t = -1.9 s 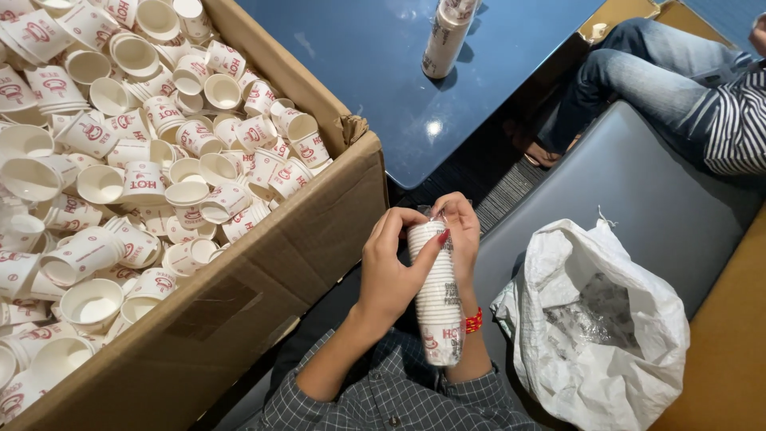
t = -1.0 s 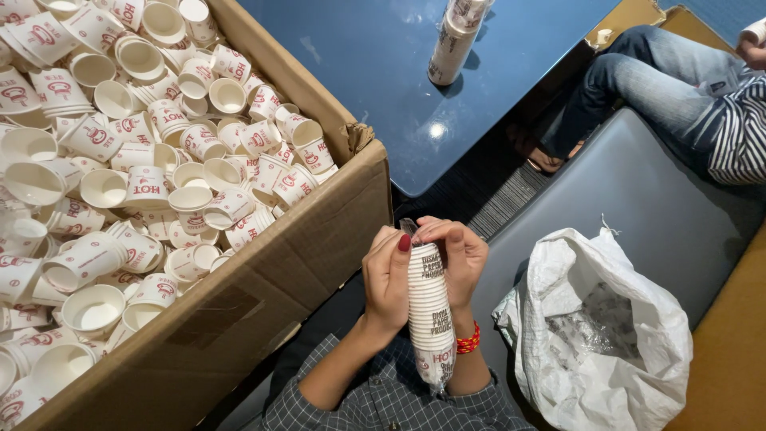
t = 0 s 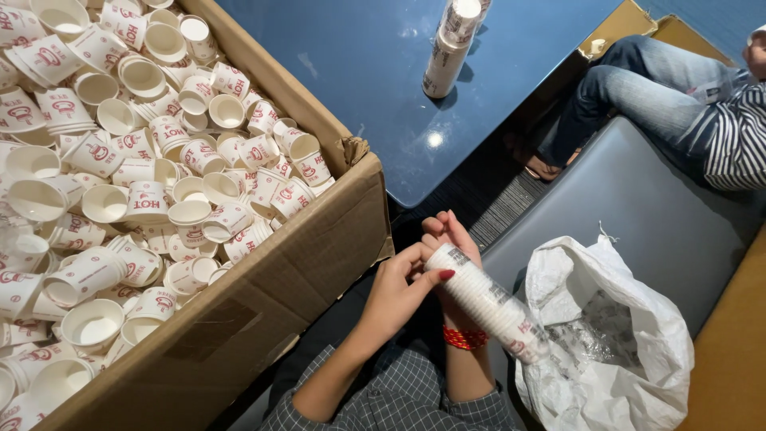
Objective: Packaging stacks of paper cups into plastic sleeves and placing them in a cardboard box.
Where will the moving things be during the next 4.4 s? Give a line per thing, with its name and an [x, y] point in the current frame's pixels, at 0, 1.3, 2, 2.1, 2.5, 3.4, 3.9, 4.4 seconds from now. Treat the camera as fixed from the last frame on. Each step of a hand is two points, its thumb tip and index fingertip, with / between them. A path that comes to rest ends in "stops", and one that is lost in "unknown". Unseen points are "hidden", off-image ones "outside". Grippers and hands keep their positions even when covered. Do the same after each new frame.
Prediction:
paper cup stack in plastic sleeve: [485, 302] [450, 19] [274, 18] stops
unwrapped stack of paper cups: hidden hidden hidden hidden hidden [212, 254] [228, 250] [197, 247]
left hand: [447, 271]/[441, 265] [186, 280]/[170, 247] [202, 275]/[182, 245] [205, 277]/[190, 244] [199, 288]/[202, 252] [233, 270]/[191, 199] [246, 262]/[203, 244] [233, 252]/[148, 194]
right hand: [450, 216]/[440, 222] [478, 84]/[504, 87] [469, 131]/[500, 119] [451, 151]/[482, 139] [271, 168]/[266, 136] [260, 244]/[249, 258] [250, 214]/[236, 189] [243, 183]/[237, 167]

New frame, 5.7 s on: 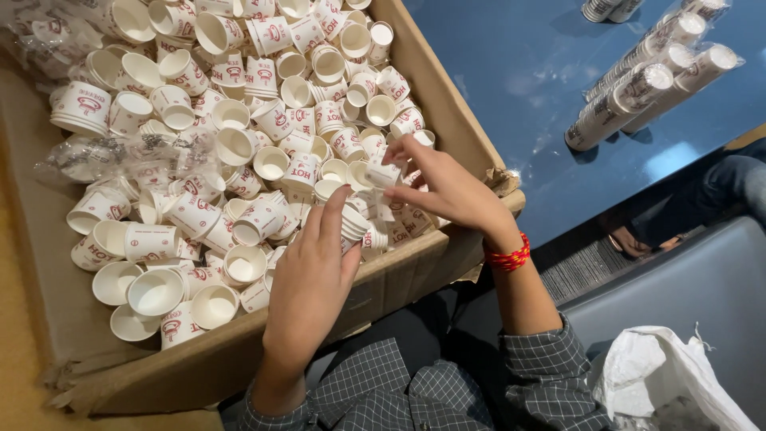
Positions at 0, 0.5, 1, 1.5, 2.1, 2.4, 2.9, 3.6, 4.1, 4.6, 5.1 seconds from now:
unwrapped stack of paper cups: [351, 224] [344, 219] [347, 223] [332, 212] [335, 218] stops
left hand: [359, 247]/[338, 190] [359, 239]/[313, 187] [359, 246]/[344, 179] [339, 230]/[320, 185] [344, 236]/[315, 173] [345, 241]/[332, 179] [341, 241]/[327, 192] [348, 240]/[318, 192] [353, 249]/[340, 182] [349, 235]/[326, 183] [349, 234]/[330, 190]
right hand: [392, 190]/[397, 158] [363, 208]/[364, 172] [362, 204]/[338, 157] [352, 229]/[352, 207] [358, 186]/[344, 160] [352, 207]/[327, 161] [371, 225]/[370, 214] [389, 192]/[387, 187] [360, 202]/[359, 206] [359, 242]/[358, 224] [375, 218]/[364, 197]

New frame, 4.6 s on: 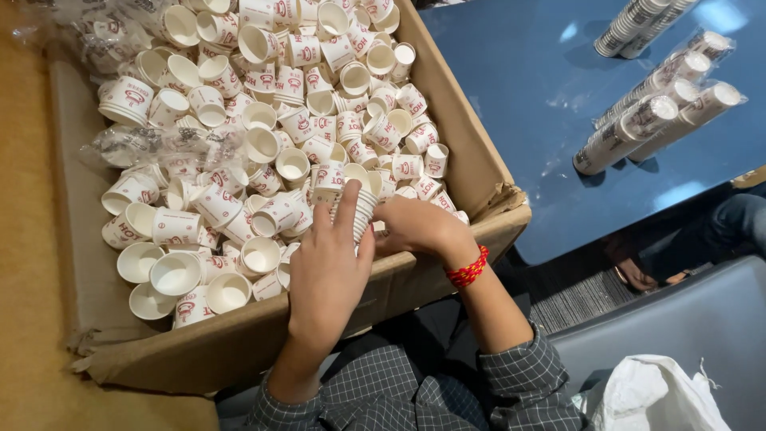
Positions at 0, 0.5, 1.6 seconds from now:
unwrapped stack of paper cups: [358, 213] [357, 215] [272, 199]
left hand: [366, 231]/[349, 181] [367, 230]/[352, 188] [294, 203]/[256, 158]
right hand: [373, 242]/[372, 226] [389, 220]/[380, 200] [374, 181]/[377, 155]

